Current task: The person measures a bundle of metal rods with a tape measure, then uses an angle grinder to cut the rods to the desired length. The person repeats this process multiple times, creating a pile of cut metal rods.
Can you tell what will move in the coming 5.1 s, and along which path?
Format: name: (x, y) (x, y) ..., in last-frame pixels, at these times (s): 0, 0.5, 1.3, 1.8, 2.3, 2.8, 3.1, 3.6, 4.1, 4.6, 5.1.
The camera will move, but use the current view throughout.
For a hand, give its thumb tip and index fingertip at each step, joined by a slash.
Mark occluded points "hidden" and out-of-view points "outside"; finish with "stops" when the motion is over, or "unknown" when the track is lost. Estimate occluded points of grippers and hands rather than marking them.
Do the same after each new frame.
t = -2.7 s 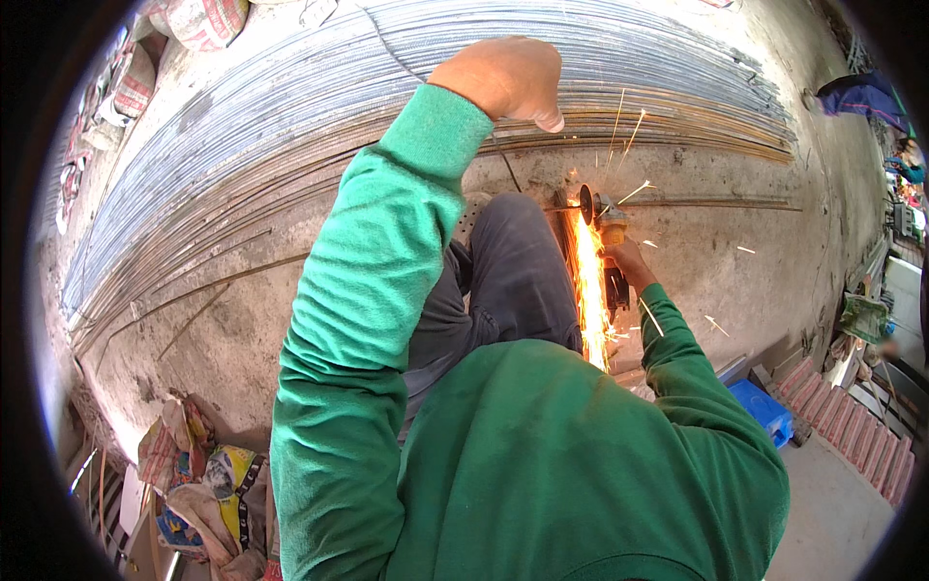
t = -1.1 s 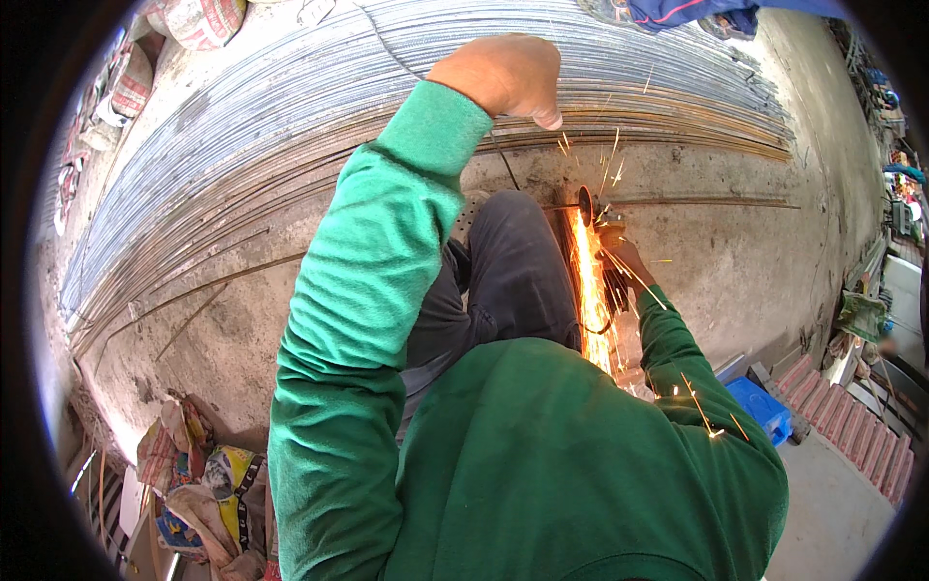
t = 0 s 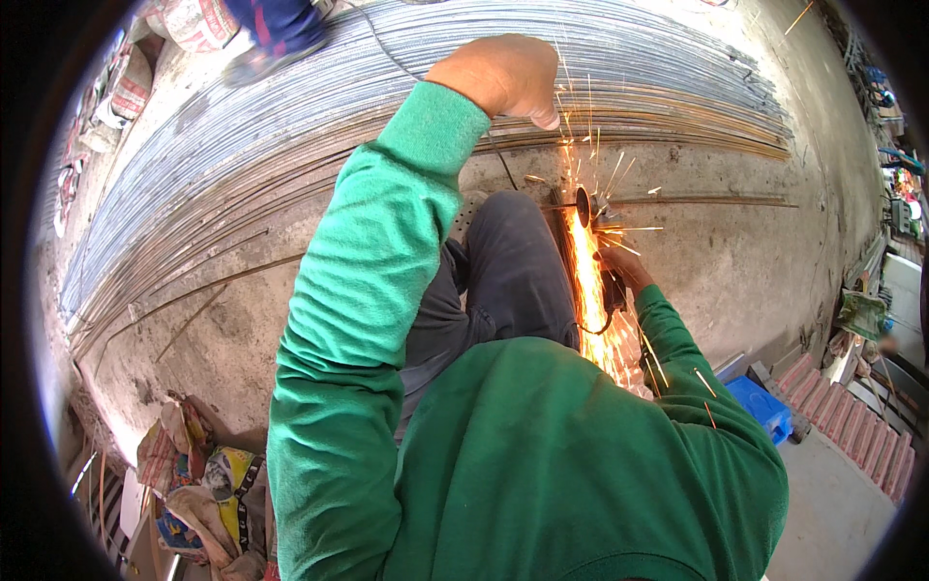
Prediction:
orange and black angle grinder: (608, 238) (607, 236) (613, 241) (609, 237) (609, 239) (611, 236) (608, 237) (638, 232) (738, 141) (752, 128) (676, 75)
right hand: (600, 254)/(601, 249) (596, 247)/(599, 245) (598, 254)/(598, 257) (600, 247)/(600, 247) (597, 254)/(600, 252) (597, 247)/(598, 245) (599, 253)/(601, 250) (637, 232)/(630, 229) (744, 133)/(734, 123) (742, 109)/(731, 91) (667, 70)/(643, 49)

